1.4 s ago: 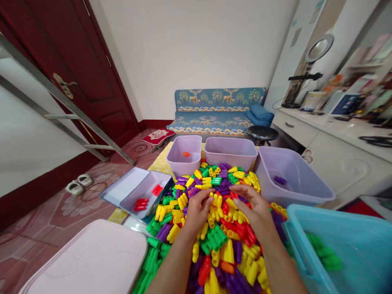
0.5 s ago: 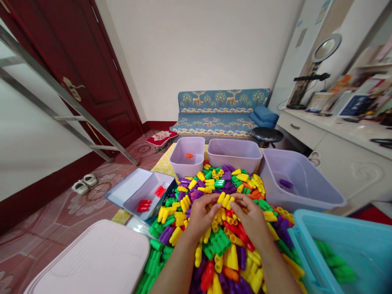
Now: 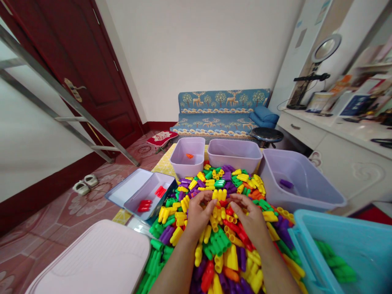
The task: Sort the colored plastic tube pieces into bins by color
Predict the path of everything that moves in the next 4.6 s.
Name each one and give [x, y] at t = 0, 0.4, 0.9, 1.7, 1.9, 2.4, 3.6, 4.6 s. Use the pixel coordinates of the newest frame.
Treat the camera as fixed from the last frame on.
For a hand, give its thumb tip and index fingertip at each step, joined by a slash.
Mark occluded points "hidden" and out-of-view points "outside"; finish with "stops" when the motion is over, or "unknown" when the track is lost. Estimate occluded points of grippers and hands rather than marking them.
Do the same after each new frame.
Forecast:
yellow triple tube piece: [219, 195] [216, 192] [226, 201] [233, 202] [232, 202] [259, 143] hidden hidden
yellow double tube piece: hidden hidden hidden hidden hidden hidden [220, 203] [211, 192]
left hand: [216, 199]/[215, 195] [214, 197]/[212, 194] [220, 202]/[222, 199] [218, 201]/[221, 201] [218, 200]/[221, 201] [218, 200]/[222, 201] [223, 205]/[224, 199] [209, 194]/[209, 189]
right hand: [232, 202]/[230, 197] [232, 201]/[230, 198] [230, 205]/[226, 200] [235, 205]/[234, 197] [235, 206]/[233, 199] [244, 170]/[248, 156] [226, 210]/[223, 198] [226, 207]/[224, 201]

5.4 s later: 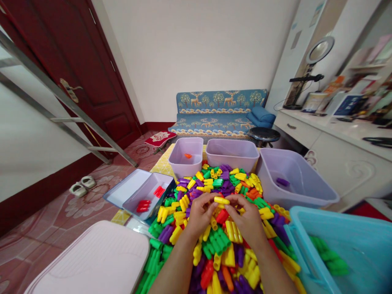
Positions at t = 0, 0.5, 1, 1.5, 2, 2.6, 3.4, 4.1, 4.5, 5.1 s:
yellow double tube piece: [222, 200] [227, 203] [220, 153] hidden hidden hidden hidden hidden hidden hidden
purple tube piece: hidden hidden hidden hidden [214, 199] [221, 203] [282, 182] stops
left hand: [219, 202]/[221, 196] [215, 198]/[219, 196] [204, 194]/[206, 189] [206, 201]/[207, 187] [214, 198]/[212, 190] [218, 202]/[217, 202] [218, 202]/[220, 200] [216, 204]/[219, 195] [212, 200]/[214, 191] [221, 205]/[220, 193]
right hand: [227, 205]/[225, 201] [231, 203]/[228, 196] [234, 184]/[234, 177] [231, 211]/[225, 199] [226, 206]/[223, 192] [224, 206]/[221, 200] [248, 192]/[246, 187] [230, 212]/[222, 193] [233, 212]/[223, 194] [229, 206]/[225, 196]

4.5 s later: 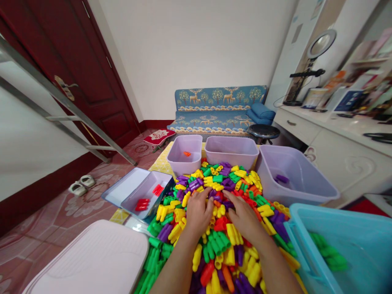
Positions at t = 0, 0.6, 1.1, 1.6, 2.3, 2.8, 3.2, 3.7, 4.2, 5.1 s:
red tube piece: hidden [222, 197] [211, 193] [161, 182] [156, 193] [151, 204] stops
yellow triple tube piece: hidden hidden hidden hidden hidden hidden hidden [222, 195] [229, 195] [228, 205]
left hand: [211, 198]/[213, 188] [221, 203]/[220, 191] [211, 194]/[207, 191] [167, 189]/[165, 183] [169, 186]/[169, 184] [217, 205]/[223, 193] [222, 201]/[223, 192] [218, 197]/[220, 199] [222, 203]/[225, 201] [210, 194]/[214, 192]
right hand: [232, 210]/[223, 192] [228, 203]/[224, 193] [227, 202]/[225, 192] [227, 202]/[224, 194] [227, 202]/[225, 195] [227, 201]/[227, 191] [227, 202]/[226, 191] [226, 202]/[224, 192] [231, 200]/[232, 194] [231, 201]/[229, 199]

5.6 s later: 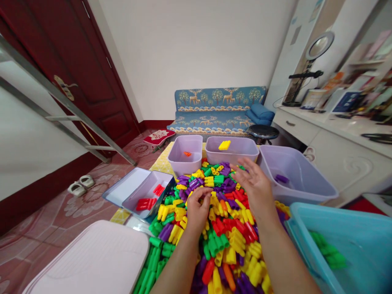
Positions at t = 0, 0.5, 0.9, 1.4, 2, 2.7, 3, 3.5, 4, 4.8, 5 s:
orange single tube piece: hidden hidden [227, 202] [223, 203] [222, 199] [223, 201] [225, 200] [201, 134] [185, 157] stops
left hand: [209, 193]/[213, 191] [213, 198]/[214, 193] [215, 200]/[218, 190] [218, 200]/[223, 196] [223, 201]/[223, 198] [217, 197]/[223, 198] [212, 192]/[216, 195] [212, 193]/[215, 194] [222, 203]/[221, 194] [221, 201]/[224, 195] [215, 207]/[223, 195]
right hand: [237, 171]/[243, 157] [227, 206]/[228, 196] [227, 209]/[224, 194] [226, 206]/[223, 199] [225, 206]/[223, 198] [225, 205]/[221, 194] [232, 200]/[229, 198] [217, 170]/[216, 157] [229, 207]/[228, 198] [233, 202]/[233, 194] [234, 201]/[234, 192]

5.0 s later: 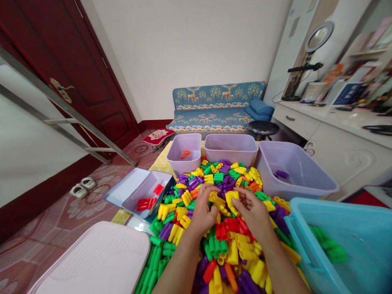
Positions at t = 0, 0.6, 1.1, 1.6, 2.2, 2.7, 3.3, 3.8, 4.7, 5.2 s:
yellow double tube piece: [232, 199] [233, 198] [233, 198] [230, 200] [230, 214] [238, 143] hidden hidden hidden hidden
yellow tube piece: [213, 197] [211, 189] [219, 193] [220, 193] [221, 194] [221, 194] [225, 198] [229, 192] [227, 194] [226, 194]
left hand: [214, 205]/[222, 193] [215, 194]/[216, 191] [215, 194]/[213, 182] [219, 211]/[229, 204] [211, 193]/[215, 188] [209, 194]/[215, 190] [213, 207]/[222, 191] [221, 207]/[222, 191] [222, 203]/[221, 193] [222, 203]/[221, 193]
right hand: [234, 199]/[233, 190] [235, 198]/[234, 192] [234, 199]/[235, 188] [231, 200]/[229, 193] [234, 213]/[227, 205] [243, 162]/[251, 150] [228, 203]/[222, 189] [230, 198]/[230, 189] [228, 200]/[228, 190] [227, 200]/[227, 190]

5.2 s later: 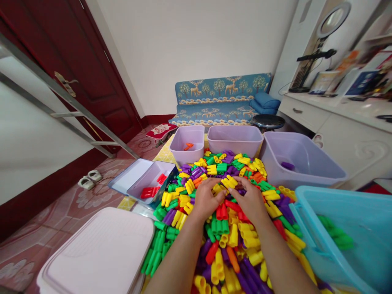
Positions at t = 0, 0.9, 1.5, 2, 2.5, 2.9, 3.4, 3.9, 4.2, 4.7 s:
yellow tube piece: [229, 182] [225, 191] [220, 189] stops
red tube piece: [222, 212] [222, 212] [218, 213] [228, 187] [227, 186] [212, 177] [157, 169] hidden hidden hidden
left hand: [225, 191]/[225, 182] [221, 186]/[222, 190] [216, 184]/[220, 182] [228, 188]/[227, 185] [226, 187]/[227, 185] [213, 179]/[211, 176] [162, 167]/[160, 168] [216, 188]/[218, 173] [219, 190]/[223, 181] [219, 184]/[219, 180]
right hand: [230, 188]/[231, 179] [231, 215]/[228, 183] [222, 216]/[213, 214] [230, 189]/[229, 183] [228, 191]/[226, 184] [228, 190]/[227, 184] [228, 191]/[225, 187] [229, 190]/[227, 185] [227, 193]/[226, 180] [226, 193]/[224, 183]

